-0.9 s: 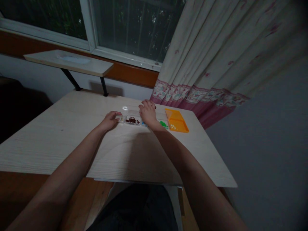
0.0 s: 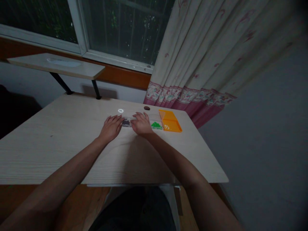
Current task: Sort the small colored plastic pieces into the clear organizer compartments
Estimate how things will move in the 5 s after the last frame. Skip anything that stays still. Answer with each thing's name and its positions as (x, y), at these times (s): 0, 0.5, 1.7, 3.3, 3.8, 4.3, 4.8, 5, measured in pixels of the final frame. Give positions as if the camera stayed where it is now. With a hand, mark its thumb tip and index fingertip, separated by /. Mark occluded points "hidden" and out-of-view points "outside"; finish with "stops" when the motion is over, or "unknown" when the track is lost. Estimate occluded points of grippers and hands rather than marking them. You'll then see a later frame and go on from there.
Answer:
orange hinged plastic case: (171, 123) (171, 123) (169, 125) (172, 121) (175, 125) (174, 124) (180, 126) (180, 126)
right hand: (133, 124)/(131, 121) (147, 118)/(145, 112) (163, 113)/(161, 112) (172, 117)/(174, 118) (181, 120)/(181, 119) (174, 122)/(175, 116) (160, 126)/(159, 118) (154, 131)/(154, 119)

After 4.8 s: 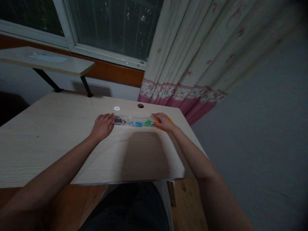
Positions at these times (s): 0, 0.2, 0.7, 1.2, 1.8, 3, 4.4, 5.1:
clear box for yellow pieces: hidden hidden hidden hidden hidden (109, 120) (122, 131) (171, 108)
clear box of brown pieces: (120, 120) (120, 120) (120, 120) (120, 120) (120, 120) (123, 120) (164, 116) (164, 116)
clear box of blue pieces: (136, 122) (136, 122) (136, 122) (136, 122) (145, 117) (165, 120) stops
clear box of green pieces: (149, 122) (149, 122) (164, 117) hidden hidden (165, 123) stops
right hand: (153, 123)/(152, 115) (147, 128)/(147, 117) (163, 121)/(163, 110) (151, 123)/(150, 113) (146, 122)/(144, 110) (127, 126)/(126, 117) (124, 139)/(120, 125) (169, 112)/(172, 102)

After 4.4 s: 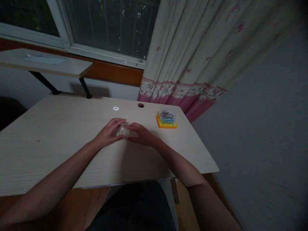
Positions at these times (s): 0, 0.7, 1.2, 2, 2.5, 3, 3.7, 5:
clear box for yellow pieces: (124, 132) (172, 106) (169, 110) stops
left hand: (124, 136)/(126, 120) (121, 129)/(124, 119) (122, 129)/(124, 119) unknown
right hand: (126, 140)/(122, 126) (171, 111)/(173, 100) (170, 114)/(172, 103) (138, 140)/(140, 128) unknown

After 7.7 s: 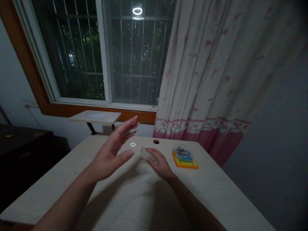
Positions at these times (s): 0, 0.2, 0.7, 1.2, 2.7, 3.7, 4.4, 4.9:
clear box for yellow pieces: (147, 154) (140, 155) (132, 158) (129, 155) (114, 157) (121, 157) (124, 157) hidden
small yellow plastic pieces: hidden hidden hidden hidden (113, 161) (122, 162) stops
left hand: (134, 151)/(133, 132) (139, 158)/(138, 145) (131, 159)/(131, 152) (127, 155)/(127, 150) (112, 156)/(112, 149) (119, 164)/(121, 154) (119, 163)/(123, 152) unknown
right hand: (147, 159)/(145, 150) (143, 160)/(141, 150) (134, 162)/(131, 157) (133, 159)/(129, 156) (147, 159)/(146, 156) (164, 160)/(160, 158) stops

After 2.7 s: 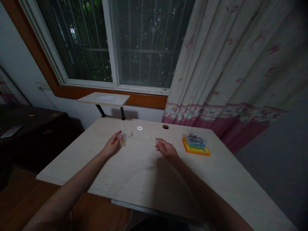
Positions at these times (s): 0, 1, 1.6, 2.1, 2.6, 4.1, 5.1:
clear box for yellow pieces: (124, 139) (131, 139) (134, 139) hidden hidden (123, 129) (123, 129)
clear box of brown pieces: (195, 138) (195, 138) (195, 138) (195, 138) (196, 139) (136, 140) (138, 143)
small yellow plastic pieces: (123, 142) (132, 144) (130, 144) (130, 144) (130, 144) hidden hidden
left hand: (122, 137)/(122, 132) (129, 146)/(131, 136) (129, 145)/(133, 135) unknown
right hand: (157, 143)/(155, 140) (175, 145)/(171, 143) (174, 146)/(170, 144) (174, 146)/(170, 144) (185, 143)/(182, 139) (140, 145)/(139, 139) (140, 145)/(141, 148)

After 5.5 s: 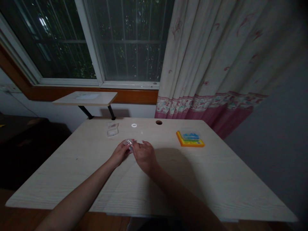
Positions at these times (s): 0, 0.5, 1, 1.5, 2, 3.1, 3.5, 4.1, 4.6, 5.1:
clear box of brown pieces: (129, 144) (129, 144) (127, 141) (127, 140) (128, 141) (128, 143) (125, 143) (121, 141) (113, 138) (116, 137)
left hand: (131, 144)/(134, 140) (130, 143)/(133, 140) (125, 140)/(127, 134) (128, 142)/(125, 133) (131, 145)/(128, 135) (123, 138)/(126, 133) (120, 138)/(126, 134) (116, 137)/(122, 131) (112, 136)/(112, 129) (116, 138)/(115, 129)
right hand: (133, 146)/(133, 147) (133, 146)/(133, 145) (133, 146)/(131, 140) (134, 147)/(130, 139) (135, 148)/(131, 142) (143, 138)/(141, 135) (142, 136)/(139, 139) (141, 138)/(138, 139) (143, 136)/(139, 138) (144, 136)/(139, 139)

